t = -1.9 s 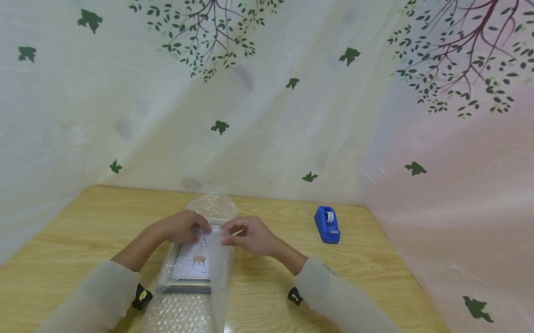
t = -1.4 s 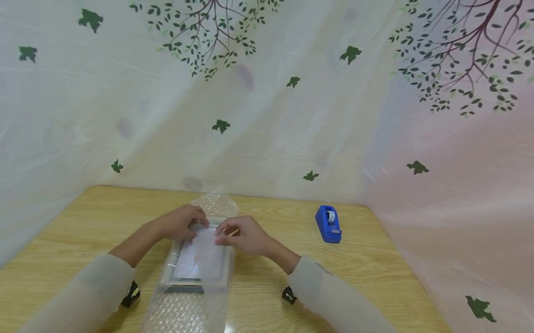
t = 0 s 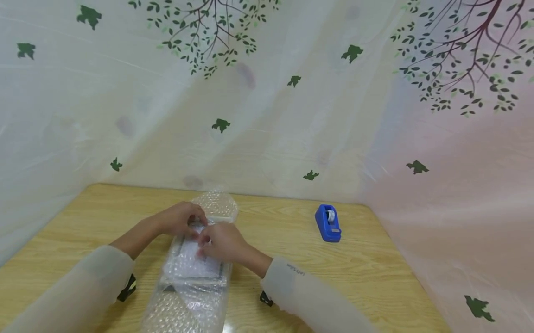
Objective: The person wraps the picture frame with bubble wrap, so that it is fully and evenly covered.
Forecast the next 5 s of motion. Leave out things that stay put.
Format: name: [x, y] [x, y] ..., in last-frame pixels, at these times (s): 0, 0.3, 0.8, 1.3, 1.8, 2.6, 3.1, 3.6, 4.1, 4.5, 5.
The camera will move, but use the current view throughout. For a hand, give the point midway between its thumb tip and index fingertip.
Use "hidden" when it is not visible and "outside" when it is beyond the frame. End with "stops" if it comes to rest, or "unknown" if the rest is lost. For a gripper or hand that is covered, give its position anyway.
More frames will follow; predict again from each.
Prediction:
left hand: [204, 232] [204, 232] [204, 233] [204, 233] [204, 233] [189, 246] [188, 261] [188, 260] [190, 258] [188, 261] [192, 258]
right hand: [199, 250] [200, 250] [204, 258] [208, 272] [206, 272] [206, 273] [206, 274] [206, 273] stops

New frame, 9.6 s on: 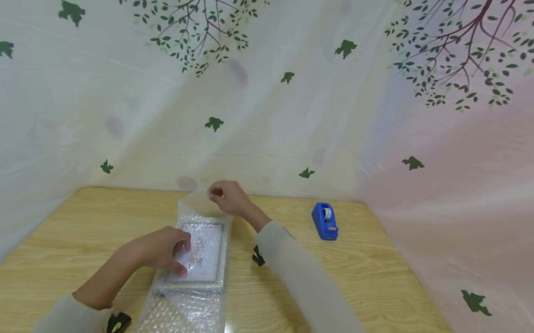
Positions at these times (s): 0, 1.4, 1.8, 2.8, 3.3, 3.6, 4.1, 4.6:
left hand: [187, 264] [186, 264] [185, 262] [188, 253] [188, 227] [189, 230] stops
right hand: [210, 196] [211, 238] [211, 241] [208, 252] [208, 253] [209, 252] [205, 248] [204, 244]

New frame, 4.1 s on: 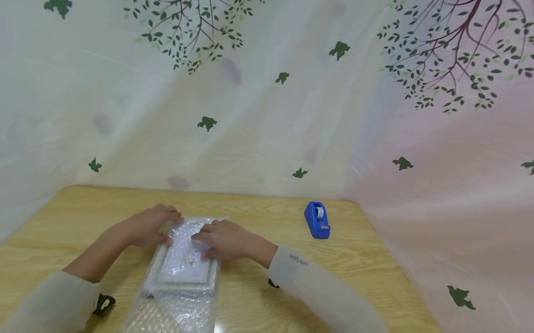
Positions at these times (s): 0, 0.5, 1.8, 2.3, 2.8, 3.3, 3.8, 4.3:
left hand: [179, 232] [180, 233] [165, 243] [152, 281] [145, 298] [143, 310] [141, 314] [147, 319]

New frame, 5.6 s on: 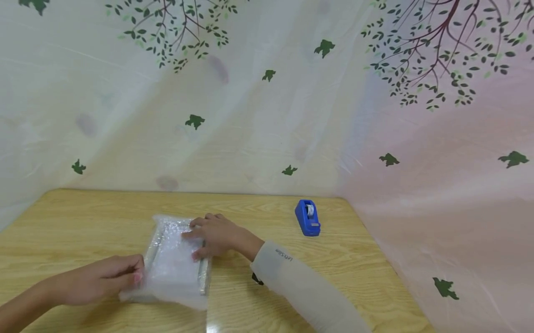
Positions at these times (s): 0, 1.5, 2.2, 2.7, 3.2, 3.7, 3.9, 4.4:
left hand: [137, 280] [150, 281] [160, 317] [164, 290] [160, 259] stops
right hand: [187, 246] [184, 235] [186, 234] [192, 245] [195, 245] [196, 232] [193, 226] [197, 247]

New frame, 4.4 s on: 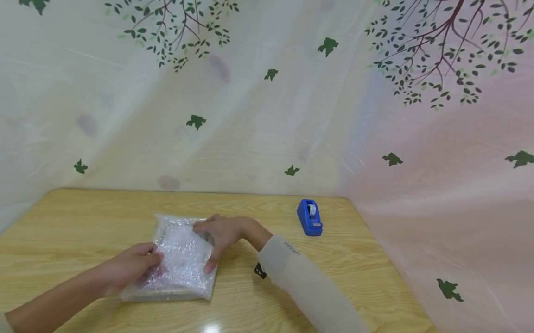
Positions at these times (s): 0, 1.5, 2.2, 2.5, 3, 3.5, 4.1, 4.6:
left hand: [161, 261] [179, 264] [178, 250] [178, 252] [178, 252] [183, 253] [182, 255] unknown
right hand: [198, 248] [196, 252] [197, 252] [196, 252] [197, 250] [199, 250] [214, 242] [260, 223]

